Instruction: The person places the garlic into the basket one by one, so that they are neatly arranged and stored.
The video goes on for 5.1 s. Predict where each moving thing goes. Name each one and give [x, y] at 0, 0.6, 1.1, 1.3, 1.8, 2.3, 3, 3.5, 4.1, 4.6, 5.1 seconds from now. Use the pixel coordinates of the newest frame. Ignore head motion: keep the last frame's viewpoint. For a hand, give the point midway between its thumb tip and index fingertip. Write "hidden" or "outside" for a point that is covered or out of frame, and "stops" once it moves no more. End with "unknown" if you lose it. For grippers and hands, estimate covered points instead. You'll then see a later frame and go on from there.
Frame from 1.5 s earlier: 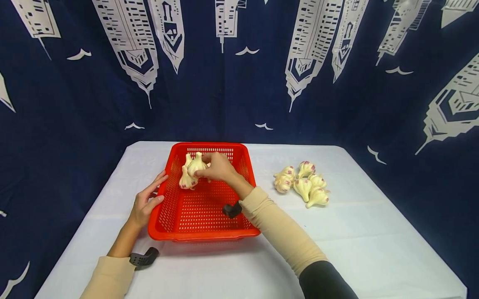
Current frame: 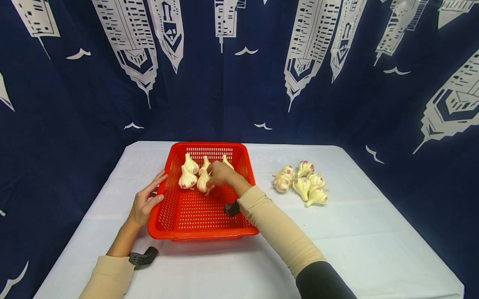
right hand: [213, 182] [212, 175] [219, 164] [224, 160] [237, 155] [249, 154] [271, 159] [283, 167] [284, 181] stops

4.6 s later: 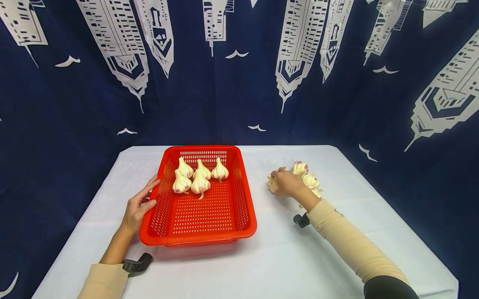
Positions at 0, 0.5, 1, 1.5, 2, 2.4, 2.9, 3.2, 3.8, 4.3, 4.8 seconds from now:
white garlic bulb: [274, 184] [273, 184] [271, 179] [270, 176] [266, 175] [265, 173] [262, 166] [260, 163] [255, 161] [246, 162] [238, 158]
right hand: [280, 185] [278, 184] [273, 178] [271, 175] [266, 177] [266, 175] [263, 167] [262, 166] [258, 163] [249, 164] [241, 161]

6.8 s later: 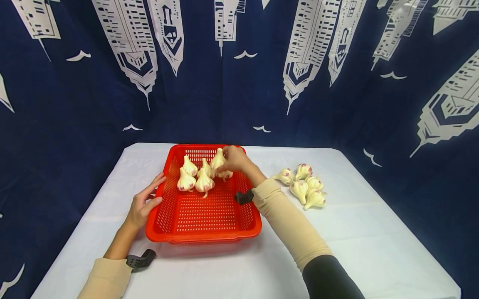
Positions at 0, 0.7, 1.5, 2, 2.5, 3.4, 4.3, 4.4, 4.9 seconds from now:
white garlic bulb: [219, 163] [220, 179] [222, 183] stops
right hand: [224, 166] [227, 181] [228, 182] [228, 173] [234, 162] [259, 160] [291, 164] [293, 165] [305, 170]

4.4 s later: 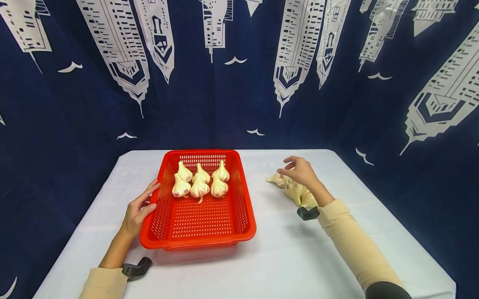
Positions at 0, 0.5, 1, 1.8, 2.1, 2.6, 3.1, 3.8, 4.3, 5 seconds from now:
white garlic bulb: [309, 199] [309, 199] [309, 199] [311, 199] [312, 202] [315, 200] [315, 195] [303, 187] [289, 180] [271, 172]
right hand: [287, 167] [298, 171] [306, 181] [313, 200] [315, 203] [317, 201] [316, 195] [306, 186] [293, 179] [275, 171]

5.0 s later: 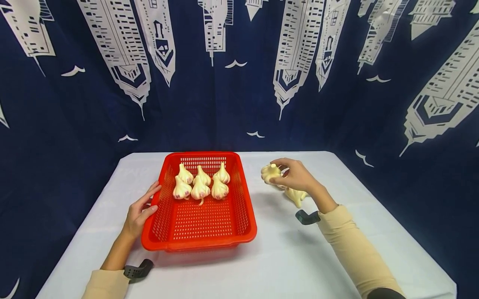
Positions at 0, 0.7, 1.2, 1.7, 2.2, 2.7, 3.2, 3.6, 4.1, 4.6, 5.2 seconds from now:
white garlic bulb: [271, 174] [250, 170] [234, 166] [218, 168] [203, 174] [190, 175] [181, 187] [181, 198] [182, 207] stops
right hand: [275, 173] [255, 169] [240, 166] [224, 166] [208, 173] [196, 174] [187, 185] [188, 198] [191, 206] [189, 206] [184, 195]

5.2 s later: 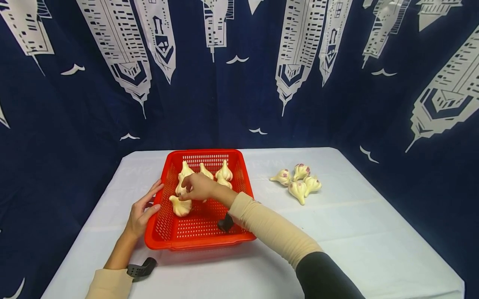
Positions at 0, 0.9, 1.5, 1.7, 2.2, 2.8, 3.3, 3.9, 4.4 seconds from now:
right hand: [187, 194] [192, 176] [211, 167] [218, 165] [237, 164] [260, 168] [281, 170] [309, 175] [306, 181]

